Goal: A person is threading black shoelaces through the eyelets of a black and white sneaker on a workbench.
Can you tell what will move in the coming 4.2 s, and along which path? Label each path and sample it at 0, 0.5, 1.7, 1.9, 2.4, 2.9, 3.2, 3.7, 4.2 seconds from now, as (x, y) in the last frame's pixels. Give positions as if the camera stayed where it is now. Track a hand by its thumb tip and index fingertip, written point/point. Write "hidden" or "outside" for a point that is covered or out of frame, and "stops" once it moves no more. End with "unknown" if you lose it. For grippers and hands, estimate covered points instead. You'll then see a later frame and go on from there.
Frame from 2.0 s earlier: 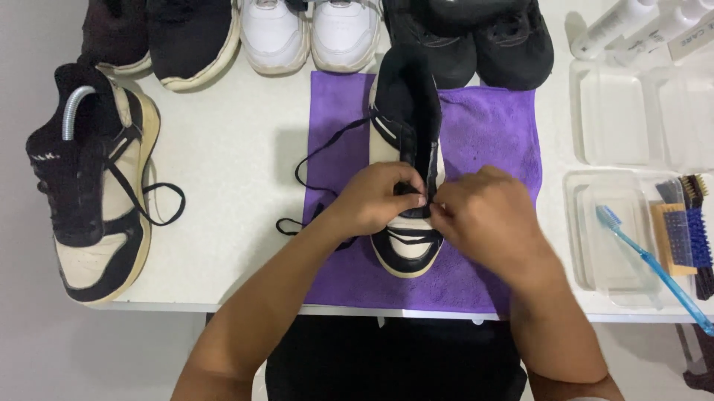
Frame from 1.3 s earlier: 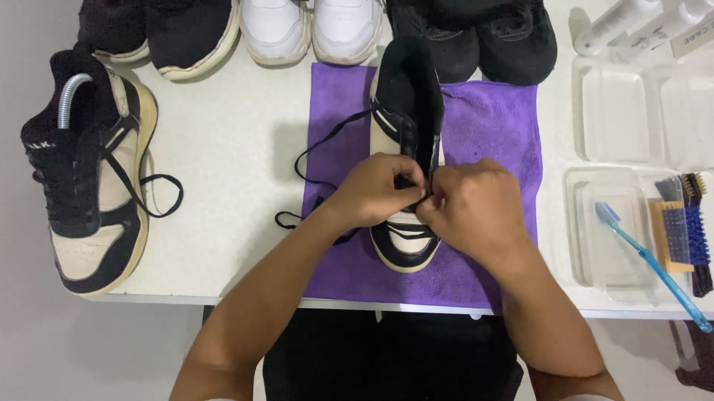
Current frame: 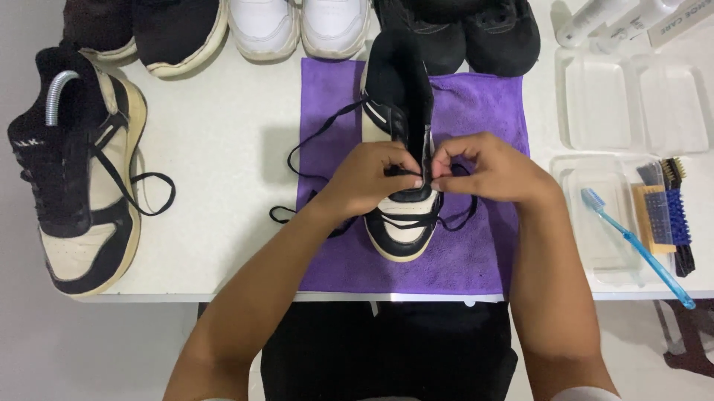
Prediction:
black shoelace: (406, 217) (403, 218) (405, 216) (407, 208) (411, 193) (406, 214) (333, 178) (329, 181) (335, 188)
left hand: (420, 176)/(424, 176) (418, 184)/(423, 181) (410, 179)/(412, 187) (406, 179)/(408, 188) (401, 161)/(386, 178) (343, 136)/(385, 140) (290, 142)/(356, 69) (273, 96)/(305, 108) (316, 116)/(342, 143)
right hand: (433, 189)/(438, 181) (427, 191)/(441, 192) (431, 175)/(435, 181) (450, 156)/(459, 163) (451, 128)/(458, 147) (475, 116)/(476, 134) (439, 137)/(446, 147) (424, 169)/(442, 193) (426, 183)/(432, 195)

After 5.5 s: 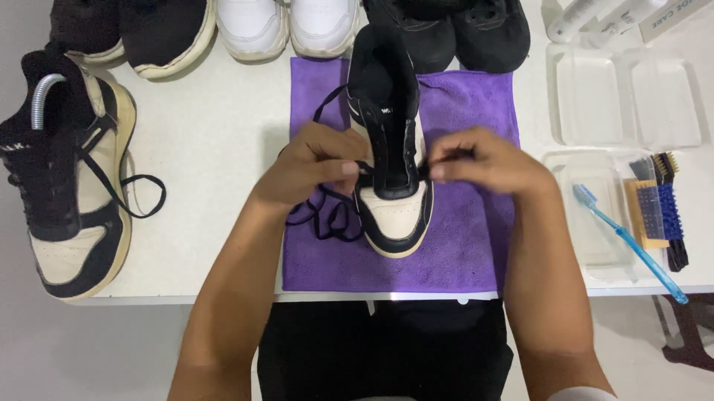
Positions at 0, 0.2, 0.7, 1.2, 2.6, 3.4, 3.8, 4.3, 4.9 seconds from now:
black shoelace: (332, 200) (333, 202) (331, 201) (371, 177) (372, 160) (378, 160) (448, 157) (458, 181) (460, 183)
left hand: (363, 171)/(356, 193) (369, 179)/(357, 202) (368, 174)/(362, 198) (371, 172)/(367, 195) (370, 167)/(375, 169) (363, 157)/(368, 168) (374, 162)/(377, 165) (381, 168)/(379, 181) (388, 189)/(386, 193)
right hand: (432, 173)/(436, 181) (423, 184)/(425, 192) (426, 172)/(434, 181) (484, 123)/(492, 146) (421, 175)/(437, 178) (491, 97)/(482, 127) (520, 70)/(509, 100) (434, 173)/(441, 174) (436, 173)/(439, 177)

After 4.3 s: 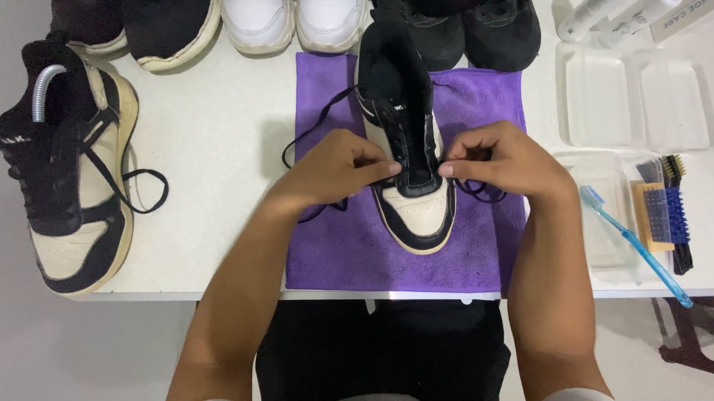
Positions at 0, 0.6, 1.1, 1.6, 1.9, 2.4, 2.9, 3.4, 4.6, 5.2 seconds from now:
black shoelace: (466, 183) (469, 184) (470, 184) (457, 160) (408, 173) (405, 185) (414, 183) (423, 200) (420, 187) (416, 178)
left hand: (389, 168)/(386, 181) (396, 190)/(393, 194) (390, 187)/(382, 191) (391, 190)/(385, 197) (391, 189)/(399, 177) (396, 192)/(412, 181) (403, 182)/(405, 192) (418, 199)/(421, 203) (415, 196)/(413, 195) (404, 187)/(405, 186)
right hand: (443, 174)/(449, 175) (443, 173)/(447, 177) (442, 171)/(447, 174) (462, 143)/(466, 146) (414, 179)/(413, 166) (415, 187)/(423, 178) (426, 182)/(426, 189) (438, 184)/(441, 199) (429, 179)/(426, 191) (432, 172)/(431, 180)

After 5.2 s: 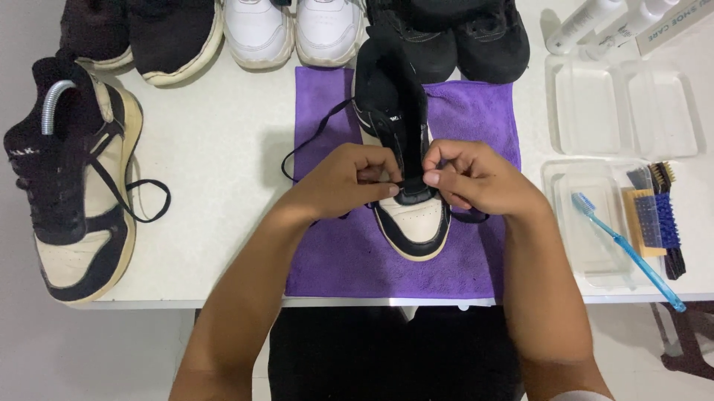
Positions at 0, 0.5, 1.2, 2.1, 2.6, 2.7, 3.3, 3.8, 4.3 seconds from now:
black shoelace: (412, 184) (408, 196) (419, 183) (435, 171) (429, 186) (429, 184) (424, 189) (425, 171) (423, 160)
left hand: (400, 192)/(401, 191) (401, 202)/(401, 196) (403, 186)/(404, 182) (401, 191)/(419, 154) (413, 175)/(425, 192) (415, 186)/(419, 199) (416, 192)/(415, 201) (403, 180)/(400, 196) (389, 176)/(378, 190)
right hand: (427, 178)/(426, 185) (413, 201)/(425, 197) (444, 171)/(447, 174) (482, 140)/(469, 141) (445, 185)/(449, 171) (448, 180)/(452, 166) (434, 182)/(432, 173) (459, 157)/(460, 149) (470, 148)/(475, 135)

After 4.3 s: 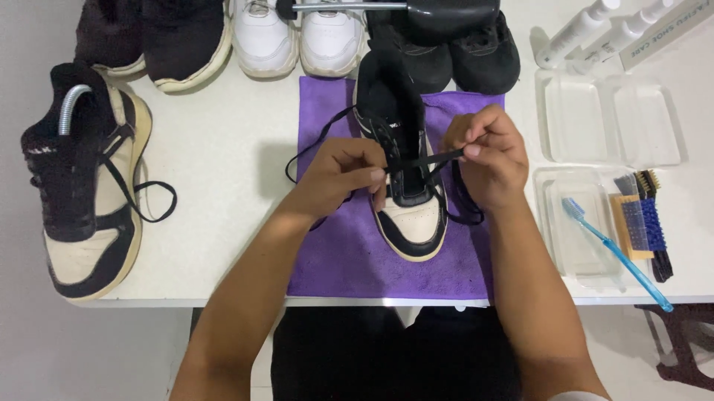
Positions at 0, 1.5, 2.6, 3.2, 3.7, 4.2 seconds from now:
black shoelace: (422, 162) (418, 155) (404, 161) (421, 151) (420, 143) (418, 140)
left hand: (389, 176)/(379, 189) (369, 154)/(373, 145) (328, 139)/(319, 162) (356, 170)/(354, 166) (357, 145)/(363, 135) (340, 139)/(361, 120)
right hand: (466, 152)/(470, 139) (461, 141)/(471, 168) (440, 158)/(431, 160) (465, 125)/(462, 147) (471, 127)/(479, 150) (465, 140)/(462, 155)

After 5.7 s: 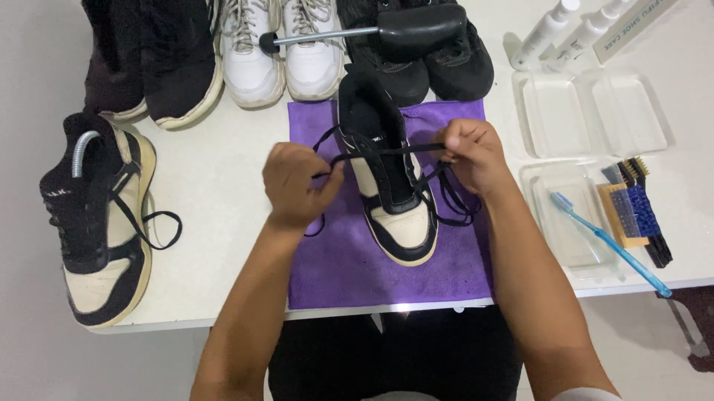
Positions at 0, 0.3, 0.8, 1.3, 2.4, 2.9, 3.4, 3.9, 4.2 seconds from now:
black shoelace: (397, 150) (404, 146) (389, 152) (390, 143) (379, 135) (395, 195) (390, 207) (398, 201) (412, 183)
left hand: (344, 161)/(327, 174) (343, 153)/(330, 167) (313, 141)/(307, 157) (282, 143)/(282, 160) (257, 118)/(244, 140) (389, 194)/(410, 162) (391, 203)/(382, 215) (390, 196)/(383, 223) (380, 192)/(372, 215)
right hand: (445, 139)/(456, 153) (478, 122)/(481, 141) (461, 143)/(465, 161) (494, 123)/(491, 144) (486, 107)/(481, 127) (390, 199)/(396, 203) (392, 197)/(395, 206) (408, 191)/(419, 200) (440, 161)/(443, 177)

